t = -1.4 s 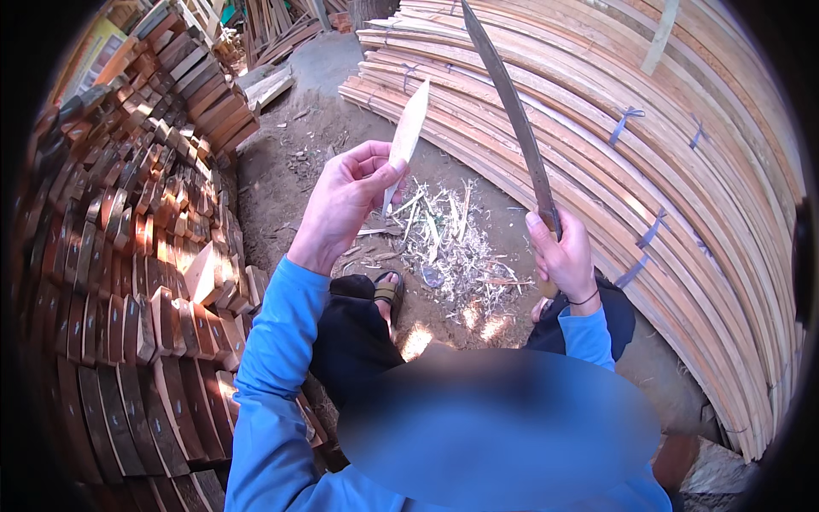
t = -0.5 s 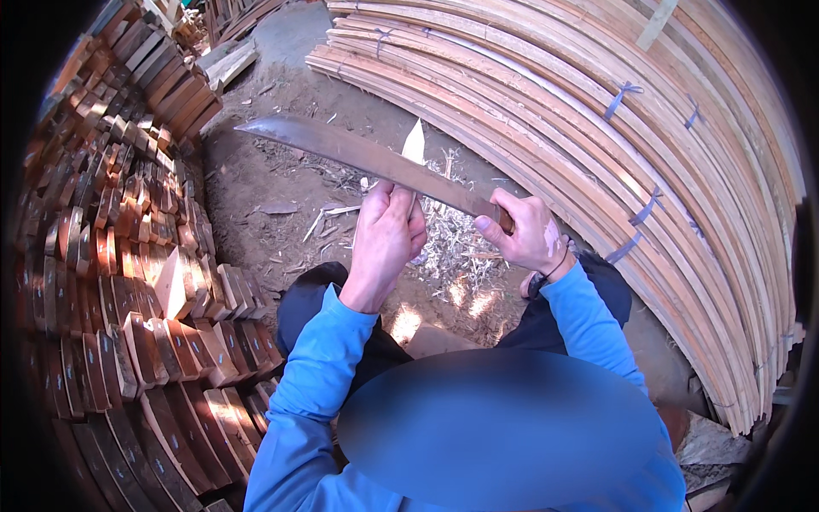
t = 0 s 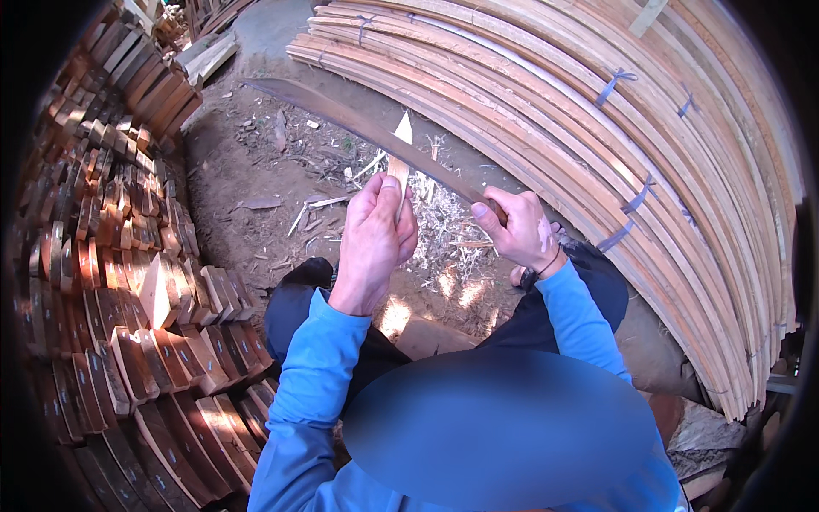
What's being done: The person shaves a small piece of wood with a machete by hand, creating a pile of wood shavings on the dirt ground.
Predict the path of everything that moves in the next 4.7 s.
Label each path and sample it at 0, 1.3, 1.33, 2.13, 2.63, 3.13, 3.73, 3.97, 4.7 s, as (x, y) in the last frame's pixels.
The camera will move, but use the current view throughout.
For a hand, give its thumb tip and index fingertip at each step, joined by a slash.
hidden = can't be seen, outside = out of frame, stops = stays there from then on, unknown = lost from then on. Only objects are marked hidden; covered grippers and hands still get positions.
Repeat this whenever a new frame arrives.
long steel machete: (390, 143) (483, 107) (486, 105) (511, 116) (508, 133) (456, 144) (391, 204) (437, 151) (435, 148)
small pointed pale wood piece: (399, 164) (401, 171) (404, 169) (446, 207) (475, 236) (402, 192) (409, 182) (425, 206) (430, 205)
left hand: (393, 172)/(409, 193) (391, 196)/(404, 217) (393, 195)/(405, 216) (372, 199)/(385, 200) (456, 251)/(466, 273) (412, 220)/(419, 237) (392, 213)/(402, 243) (408, 218)/(415, 239) (415, 224)/(417, 246)
right hand: (470, 209)/(486, 211) (505, 159)/(502, 197) (504, 161)/(501, 195) (494, 178)/(494, 177) (503, 190)/(501, 186) (495, 203)/(506, 212) (468, 244)/(501, 246) (483, 204)/(514, 218) (477, 193)/(508, 210)

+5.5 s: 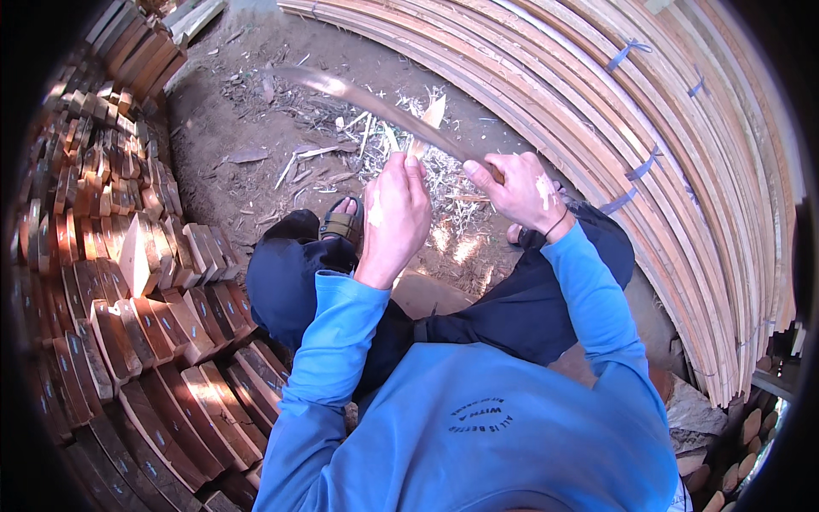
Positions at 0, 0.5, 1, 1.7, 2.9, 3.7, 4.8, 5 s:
long steel machete: (406, 122) (412, 138) (414, 139) (390, 138) (392, 143) (404, 135) (410, 142) (415, 140)
small pointed pale wood piece: (418, 143) (427, 160) (425, 158) (407, 130) (405, 132) (409, 154) (441, 149) (447, 148)
left hand: (414, 161)/(417, 178) (419, 171)/(421, 188) (421, 177)/(423, 191) (401, 161)/(403, 174) (395, 162)/(397, 173) (407, 173)/(407, 186) (445, 180)/(456, 196) (452, 181)/(461, 196)
right hand: (466, 166)/(491, 181) (468, 178)/(497, 195) (469, 187)/(488, 204) (459, 182)/(487, 196) (456, 191)/(480, 202) (466, 184)/(483, 197) (488, 205)/(512, 215) (491, 195)/(516, 203)

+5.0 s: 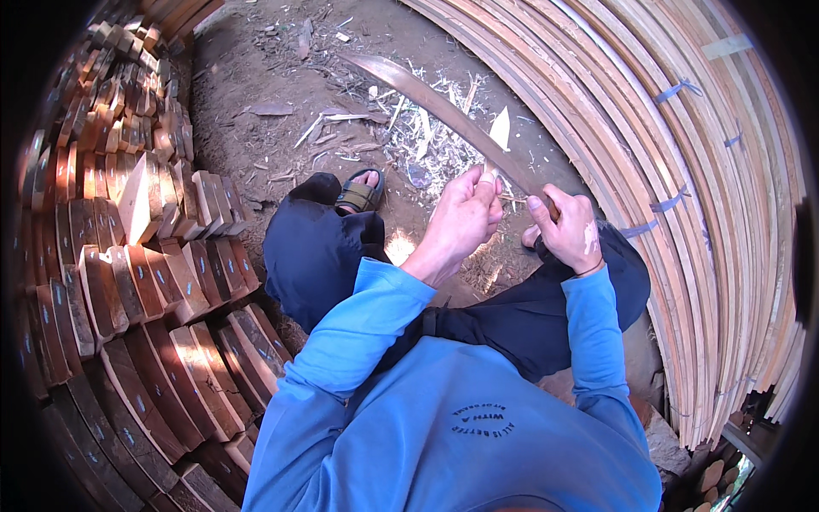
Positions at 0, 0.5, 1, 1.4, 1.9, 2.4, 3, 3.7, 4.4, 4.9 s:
long steel machete: (459, 124) (465, 124) (472, 121) (461, 125) (483, 116) (449, 136) (491, 111) (455, 142) (427, 171) (427, 156)
small pointed pale wood piece: (496, 141) (496, 158) (485, 160) (476, 154) (479, 162) (459, 160) (470, 155) (457, 183) (456, 167) (443, 179)
left hand: (495, 176)/(501, 193) (494, 178)/(499, 196) (483, 187)/(491, 200) (476, 181)/(483, 196) (470, 189)/(476, 204) (458, 181)/(466, 191) (458, 179)/(464, 198) (438, 199)/(437, 222) (443, 192)/(441, 214) (436, 188)/(436, 210)
right hand: (528, 198)/(549, 210) (530, 206)/(546, 220) (529, 197)/(544, 215) (526, 198)/(539, 216) (514, 174)/(534, 194) (507, 199)/(523, 205) (529, 191)/(537, 213) (490, 204)/(505, 221) (491, 226)/(504, 240) (482, 210)/(498, 221)

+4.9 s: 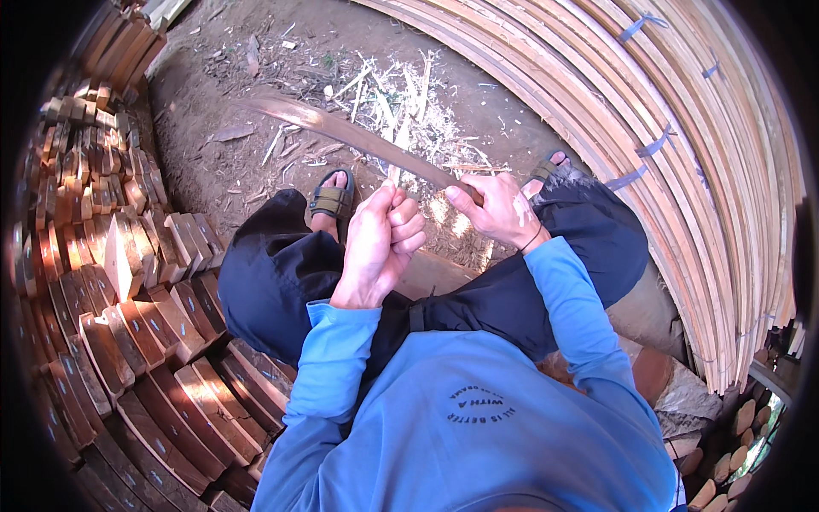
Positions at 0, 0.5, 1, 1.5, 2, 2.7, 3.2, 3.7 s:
long steel machete: (379, 148) (395, 122) (431, 96) (467, 87) (461, 88) (468, 91) (417, 90) (394, 169)
small pointed pale wood piece: (395, 170) (403, 152) (423, 158) (398, 138) (394, 137) (391, 147) (387, 145) (398, 149)
left hand: (391, 181)/(394, 205) (394, 175)/(395, 202) (398, 188)/(396, 216) (393, 170)/(406, 199) (385, 166)/(396, 200) (381, 167)/(399, 208) (388, 172)/(402, 189) (387, 182)/(389, 186)
right hand: (446, 193)/(469, 200) (472, 191)/(487, 203) (475, 160)/(491, 180) (505, 143)/(501, 183) (504, 145)/(499, 184) (509, 151)/(500, 188) (486, 181)/(502, 193) (474, 210)/(502, 206)

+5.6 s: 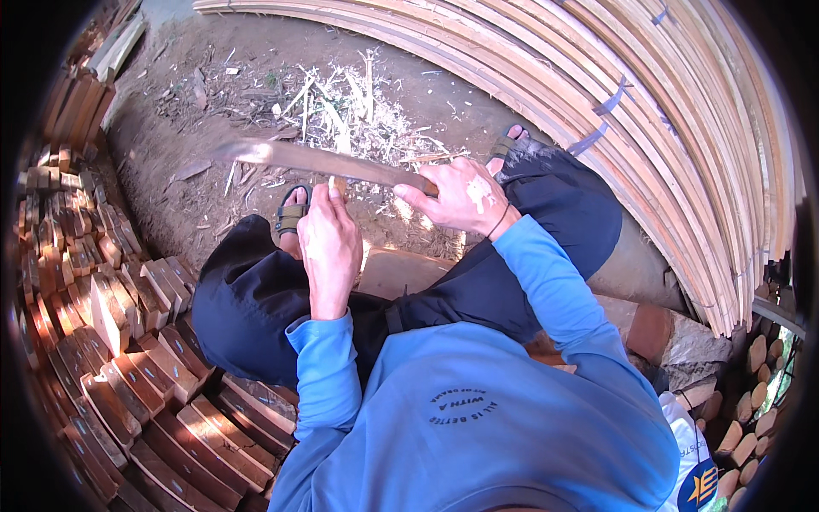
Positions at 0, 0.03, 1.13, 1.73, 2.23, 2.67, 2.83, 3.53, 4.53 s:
long steel machete: (335, 164) (345, 153) (357, 167) (342, 188) (343, 160) (318, 167) (351, 120) (317, 149) (313, 149)
small pointed pale wood piece: (339, 182) (345, 179) (350, 186) (316, 178) (317, 183) (325, 145) (341, 169) (327, 168) (320, 171)
left hand: (337, 190)/(338, 199) (339, 192)/(341, 202) (344, 197)/(342, 211) (312, 200)/(312, 206) (309, 189)/(329, 211) (324, 179)/(337, 185) (336, 189)/(349, 195) (327, 176)/(335, 185) (326, 180)/(326, 191)
right hand: (404, 187)/(429, 184) (402, 182)/(427, 181) (407, 197)/(439, 202) (364, 227)/(404, 216) (393, 206)/(428, 204) (401, 199)/(429, 195) (405, 161)/(434, 169) (395, 183)/(423, 183) (396, 184)/(420, 182)

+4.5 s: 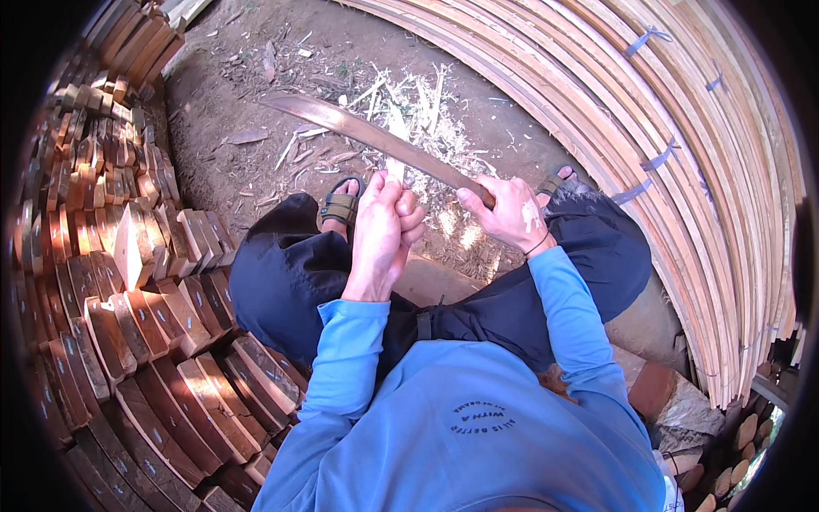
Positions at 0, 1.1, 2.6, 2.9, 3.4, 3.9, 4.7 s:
long steel machete: (388, 143) (419, 96) (446, 83) (399, 151) (440, 95) (468, 76) (387, 163)
small pointed pale wood piece: (395, 164) (398, 137) (419, 155) (396, 165) (420, 160) (432, 143) (394, 143)
left hand: (399, 174)/(397, 184) (391, 159)/(410, 175) (403, 181)/(404, 209) (389, 172)/(389, 198) (405, 185)/(402, 218) (408, 167)/(418, 212) (388, 175)/(398, 185)
right hand: (459, 195)/(479, 199) (489, 177)/(507, 199) (494, 154)/(505, 175) (485, 207)/(499, 211) (488, 162)/(498, 175) (516, 162)/(518, 193) (485, 211)/(508, 207)

